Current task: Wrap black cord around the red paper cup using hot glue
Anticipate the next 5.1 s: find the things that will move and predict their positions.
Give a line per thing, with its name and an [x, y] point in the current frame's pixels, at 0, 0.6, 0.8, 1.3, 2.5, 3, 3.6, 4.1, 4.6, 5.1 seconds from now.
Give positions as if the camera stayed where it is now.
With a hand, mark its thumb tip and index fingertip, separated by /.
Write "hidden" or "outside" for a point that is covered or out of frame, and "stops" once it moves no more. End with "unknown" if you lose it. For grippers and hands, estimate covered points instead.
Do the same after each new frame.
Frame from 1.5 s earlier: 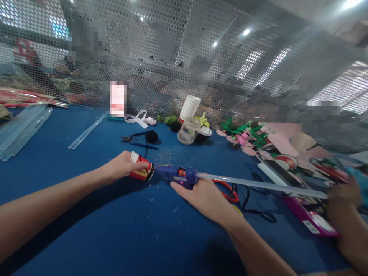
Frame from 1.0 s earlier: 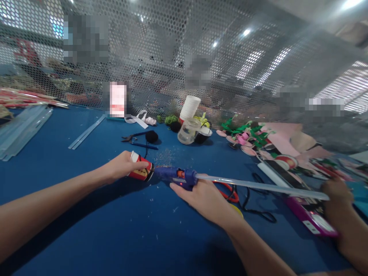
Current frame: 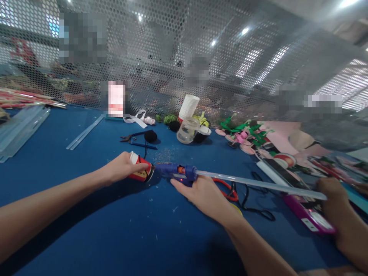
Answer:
right hand: [177, 178]/[174, 183] [176, 176]/[178, 184] [175, 177]/[180, 186] [176, 178]/[182, 187] [176, 183]/[179, 190] [177, 178]/[184, 187] [175, 176]/[182, 184] [174, 176]/[178, 182] [175, 176]/[179, 183] [176, 178]/[182, 187]

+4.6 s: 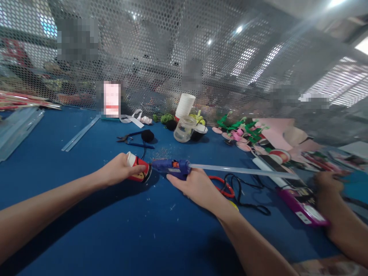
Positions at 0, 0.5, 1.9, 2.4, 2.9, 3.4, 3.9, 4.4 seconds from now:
red paper cup: [138, 169] [138, 168] [144, 170] [146, 175] stops
blue hot glue gun: [171, 167] [172, 168] [183, 152] [188, 158] stops
black cord: [144, 153] [144, 153] [144, 153] [149, 155] [165, 159] [166, 161] [166, 162] [163, 163]
left hand: [148, 169]/[133, 175] [148, 168]/[133, 176] [151, 178]/[146, 183] [153, 184]/[150, 186] [154, 171]/[148, 178] [155, 174]/[145, 182] [157, 181]/[151, 188] [155, 185]/[150, 189]
right hand: [171, 175]/[176, 182] [172, 177]/[178, 185] [185, 153]/[188, 161] [143, 162]/[142, 164] [168, 144]/[169, 151] [168, 143]/[169, 151] [164, 147]/[167, 156] [160, 151]/[164, 159]

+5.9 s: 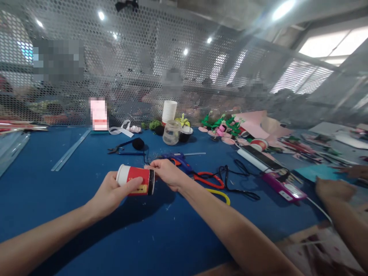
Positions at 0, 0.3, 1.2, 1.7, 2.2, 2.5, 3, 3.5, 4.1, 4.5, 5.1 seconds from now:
red paper cup: [136, 180] [129, 171] [137, 174] [135, 176] [135, 181] [135, 179] [134, 177] [132, 175] stops
blue hot glue gun: [178, 159] [178, 159] [178, 159] [178, 159] [178, 159] [178, 159] [172, 153] [165, 169] [163, 174] [163, 178] [163, 178]
black cord: [149, 167] [147, 161] [152, 170] [144, 161] [134, 166] [132, 162] stops
left hand: [144, 178]/[142, 183] [137, 163]/[137, 166] [144, 176]/[148, 177] [143, 173]/[141, 183] [144, 177]/[141, 187] [142, 175]/[132, 188] [142, 177]/[127, 187] [139, 172]/[125, 181] [140, 173]/[129, 183] [140, 172]/[126, 182] [138, 172]/[126, 181]
right hand: [141, 165]/[150, 173] [150, 160]/[153, 166] [150, 171]/[156, 177] [157, 167]/[154, 164] [151, 182]/[139, 172] [172, 155]/[170, 155] [180, 161]/[179, 156] [164, 178]/[166, 184] [165, 183]/[172, 192] [166, 186]/[173, 195] [167, 185]/[173, 195]

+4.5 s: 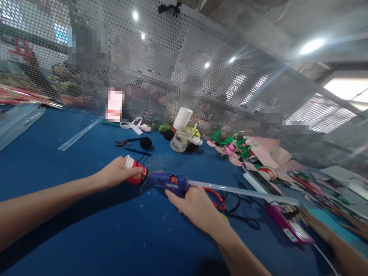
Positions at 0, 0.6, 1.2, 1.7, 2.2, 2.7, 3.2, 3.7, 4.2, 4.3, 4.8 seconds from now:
blue hot glue gun: [170, 182] [170, 182] [168, 185] [169, 183] [167, 186] [170, 179] [171, 177] stops
right hand: [169, 190]/[174, 202] [169, 190]/[174, 202] [170, 191]/[171, 198] [171, 191]/[170, 195] [172, 192]/[168, 195] [171, 186]/[174, 198] [169, 184]/[175, 197] [168, 182]/[169, 189] [169, 184]/[175, 194] [169, 183]/[173, 192] [169, 184]/[176, 195]

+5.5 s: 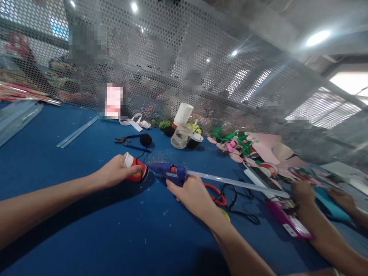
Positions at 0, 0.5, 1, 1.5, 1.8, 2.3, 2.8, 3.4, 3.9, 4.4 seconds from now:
blue hot glue gun: [170, 172] [172, 174] [171, 175] [171, 177] [170, 177] [169, 181] [171, 172] [169, 169] [170, 172] [169, 179]
right hand: [170, 179]/[174, 191] [171, 182]/[174, 191] [171, 183]/[176, 195] [172, 185]/[177, 197] [172, 185]/[178, 197] [172, 190]/[178, 199] [170, 181]/[174, 190] [169, 179]/[171, 187] [170, 181]/[174, 190] [171, 188]/[178, 199]

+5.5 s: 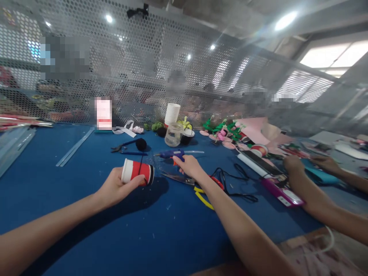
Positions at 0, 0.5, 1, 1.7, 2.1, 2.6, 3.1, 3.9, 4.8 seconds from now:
red paper cup: [138, 173] [142, 180] [141, 179] [143, 180] [142, 179] [142, 180] [144, 172] [137, 179] [140, 183]
blue hot glue gun: [173, 156] [186, 161] stops
black cord: [141, 161] [142, 162] [160, 164] [158, 166] [155, 167] [153, 168] [157, 162] [149, 169] [141, 162]
left hand: [144, 177]/[141, 185] [147, 187]/[146, 192] [149, 177]/[141, 185] [151, 187]/[136, 195] [148, 187]/[137, 196] [147, 187]/[137, 196] [148, 182]/[144, 189] [144, 168]/[146, 176] [148, 179]/[138, 190]
right hand: [174, 157]/[178, 166] [137, 168]/[135, 169] [161, 149]/[160, 155] [156, 154]/[158, 162] [153, 158]/[155, 166] [150, 162]/[152, 171] [155, 153]/[157, 165] [149, 180]/[154, 184] [174, 158]/[174, 155]

